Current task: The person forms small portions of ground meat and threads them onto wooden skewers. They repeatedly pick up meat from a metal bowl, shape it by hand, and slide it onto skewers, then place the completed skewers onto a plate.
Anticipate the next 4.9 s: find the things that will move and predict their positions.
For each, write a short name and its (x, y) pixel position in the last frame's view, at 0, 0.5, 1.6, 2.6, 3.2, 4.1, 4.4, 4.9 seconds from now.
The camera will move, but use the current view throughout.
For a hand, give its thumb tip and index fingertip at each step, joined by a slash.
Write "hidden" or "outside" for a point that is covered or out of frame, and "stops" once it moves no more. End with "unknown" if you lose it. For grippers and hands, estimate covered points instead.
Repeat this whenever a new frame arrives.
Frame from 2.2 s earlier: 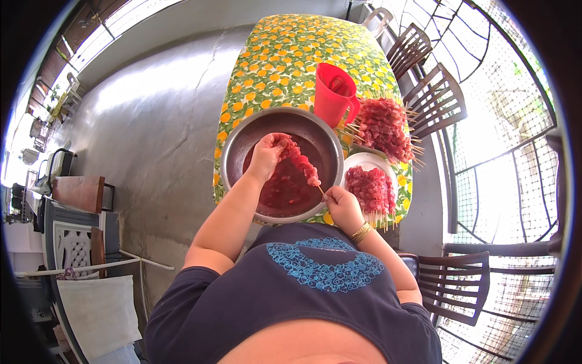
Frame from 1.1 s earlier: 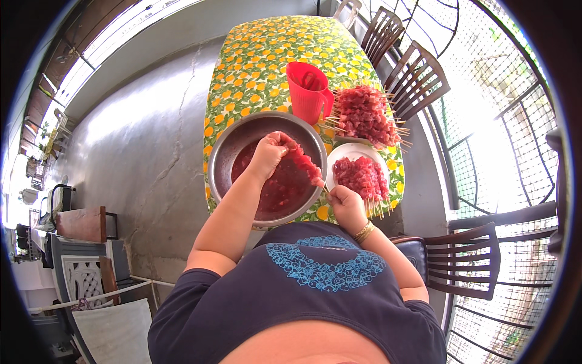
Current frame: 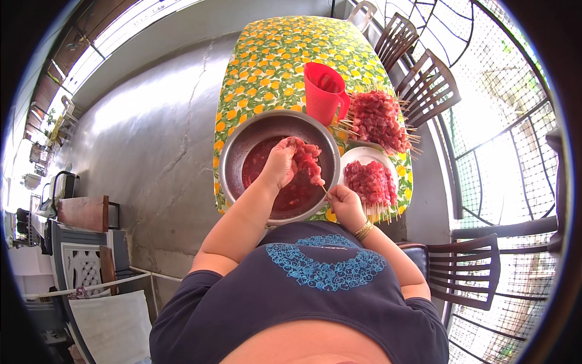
wooden skewer full of meat: (309, 164) (302, 157) (301, 154) (293, 156) (289, 153) (353, 181) (347, 182) hidden
left hand: (294, 138)/(301, 142) (305, 149)/(310, 149) (308, 156)/(308, 152) (292, 143)/(301, 147) (303, 159)/(303, 152) (294, 160)/(292, 141) (296, 169)/(301, 161) (277, 186)/(279, 185)
right hand: (327, 195)/(327, 197) (316, 189)/(318, 191) (313, 184)/(315, 188) (313, 185)/(313, 187) (309, 184)/(310, 187) (358, 208)/(358, 207) (351, 211)/(352, 211) (357, 128)/(359, 130)

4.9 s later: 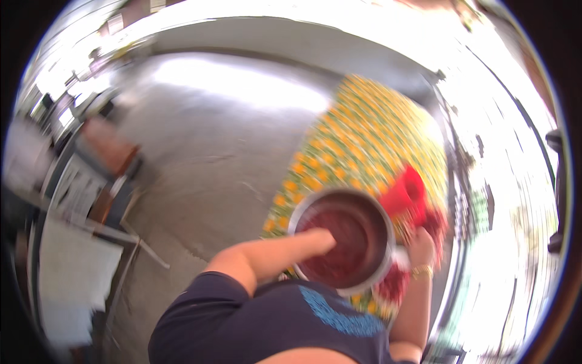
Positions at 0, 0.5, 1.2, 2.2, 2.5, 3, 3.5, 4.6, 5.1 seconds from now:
wooden skewer: hidden hidden hidden (425, 173) (435, 230) (392, 267) (380, 266) (370, 256) (360, 252)
left hand: (323, 249)/(324, 248) (322, 238)/(326, 226) (325, 251)/(332, 252) (328, 233)/(328, 233) (327, 247)/(327, 246) (328, 222)/(329, 221) (327, 268)/(333, 266) (337, 230)/(339, 225) (311, 231)/(314, 224)
right hand: (415, 238)/(415, 240) (404, 177)/(403, 175) (401, 173)/(403, 170) (435, 169)/(438, 169) (461, 228)/(461, 229) (413, 287)/(415, 288) (374, 298)/(374, 285) (359, 284)/(360, 272) (351, 273)/(348, 272)

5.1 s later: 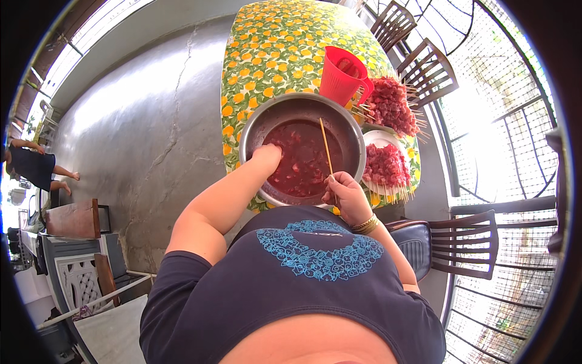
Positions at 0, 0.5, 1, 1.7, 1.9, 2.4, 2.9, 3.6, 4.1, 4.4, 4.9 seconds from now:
wooden skewer: (327, 153) (324, 151) (311, 156) (310, 152) (310, 150) (312, 149) (320, 148) (321, 152) (321, 155) (323, 151) (324, 161)
piece of raw meat: hidden (281, 161) (294, 140) (292, 134) (291, 126) (296, 122) (301, 115) (305, 123) (308, 125) (313, 125) (318, 132)
left hand: (273, 162)/(273, 153) (286, 162)/(283, 163) (293, 122)/(301, 126) (290, 114)/(302, 119) (291, 116)/(303, 117) (292, 116)/(303, 118) (308, 113)/(311, 112) (309, 118)/(315, 123) (309, 120)/(310, 121) (313, 119)/(316, 120) (317, 125)/(321, 126)

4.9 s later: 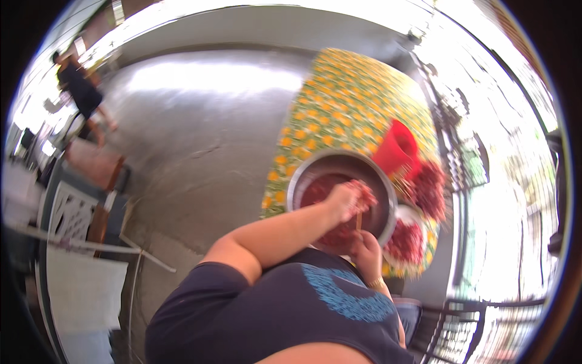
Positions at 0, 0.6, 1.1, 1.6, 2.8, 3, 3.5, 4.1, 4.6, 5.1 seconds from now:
wooden skewer: (358, 218) (358, 213) (357, 214) (355, 213) (354, 211) (354, 208) (354, 210) (352, 213) (348, 211) (346, 207)
piece of raw meat: (362, 192) (351, 192) (349, 195) (347, 192) (348, 188) (349, 187) (352, 192) (354, 194) (350, 188) (347, 184)
left hand: (363, 186)/(366, 188) (346, 179)/(359, 190) (345, 176)/(349, 182) (346, 172)/(347, 179) (346, 172)/(350, 171) (346, 172)/(351, 172) (352, 175)/(357, 180) (354, 179)/(358, 187) (349, 173)/(353, 180) (345, 166)/(350, 176)
right hand: (356, 237)/(352, 233) (362, 236)/(355, 233) (364, 237)/(356, 236) (362, 236)/(353, 234) (359, 235)/(354, 234) (360, 234)/(355, 233) (357, 235)/(352, 234) (352, 232)/(345, 231) (344, 235)/(345, 236) (344, 234)/(345, 235)

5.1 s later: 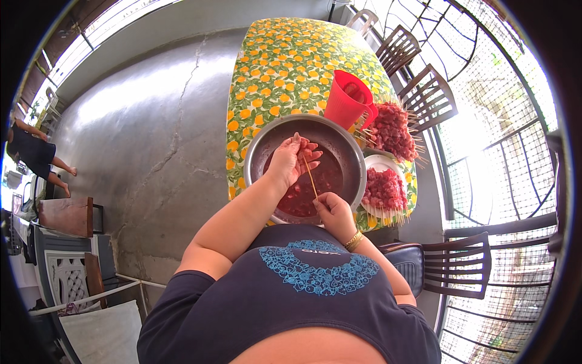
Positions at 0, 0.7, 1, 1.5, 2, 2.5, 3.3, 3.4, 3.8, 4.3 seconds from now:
wooden skewer: (310, 175) (315, 166) (319, 166) (339, 170) (340, 174) (339, 169) (343, 171) (342, 172) (339, 175) (332, 179)
piece of raw meat: (304, 151) (319, 170) (324, 175) (340, 183) (343, 189) (345, 182) (351, 183) (350, 183) (347, 186) (341, 189)
piece of raw meat: hidden hidden hidden hidden hidden (283, 170) (295, 182) (298, 174) (297, 169) (299, 162)
left hand: (296, 133)/(304, 142) (313, 153)/(320, 162) (321, 160)/(326, 169) (296, 150)/(295, 147) (308, 197)/(314, 194) (284, 173)/(289, 172) (298, 180)/(300, 182) (298, 169)/(301, 170) (299, 158)/(297, 160) (296, 154)/(296, 148)
right hand: (316, 203)/(318, 203) (320, 197)/(315, 198) (326, 195)/(322, 196) (342, 199)/(337, 201) (345, 204)/(341, 206) (350, 198)/(346, 200) (360, 196)/(357, 198) (359, 197)/(356, 198) (356, 198)/(354, 198) (352, 201)/(351, 200)

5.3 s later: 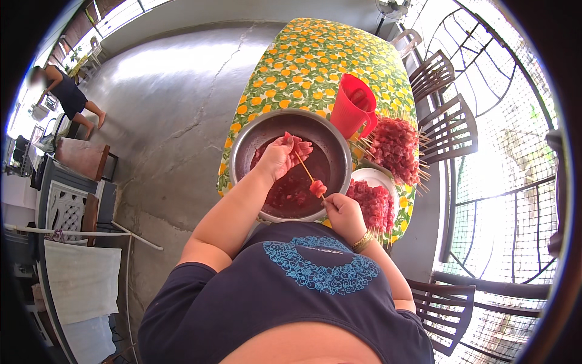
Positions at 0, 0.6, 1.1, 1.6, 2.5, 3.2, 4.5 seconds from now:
wooden skewer: (309, 175) (314, 177) (319, 174) (323, 176) (320, 170) (329, 172) (303, 173)
piece of raw meat: (317, 188) (320, 188) (325, 186) (328, 188) (325, 185) (332, 186) (312, 187)
piece of raw meat: (295, 146) (298, 148) (307, 147) (312, 148) (320, 169) (329, 175) (304, 177)
left hand: (291, 135)/(298, 139) (294, 143)/(299, 142) (300, 136)/(310, 140) (303, 130)/(315, 137) (315, 150)/(323, 159) (292, 166)/(294, 155) (283, 141)/(291, 142)
right hand: (326, 204)/(327, 203) (329, 203)/(329, 202) (331, 202)/(330, 202) (335, 203)/(334, 203) (328, 198)/(324, 201) (337, 201)/(332, 203) (319, 201)/(318, 202)

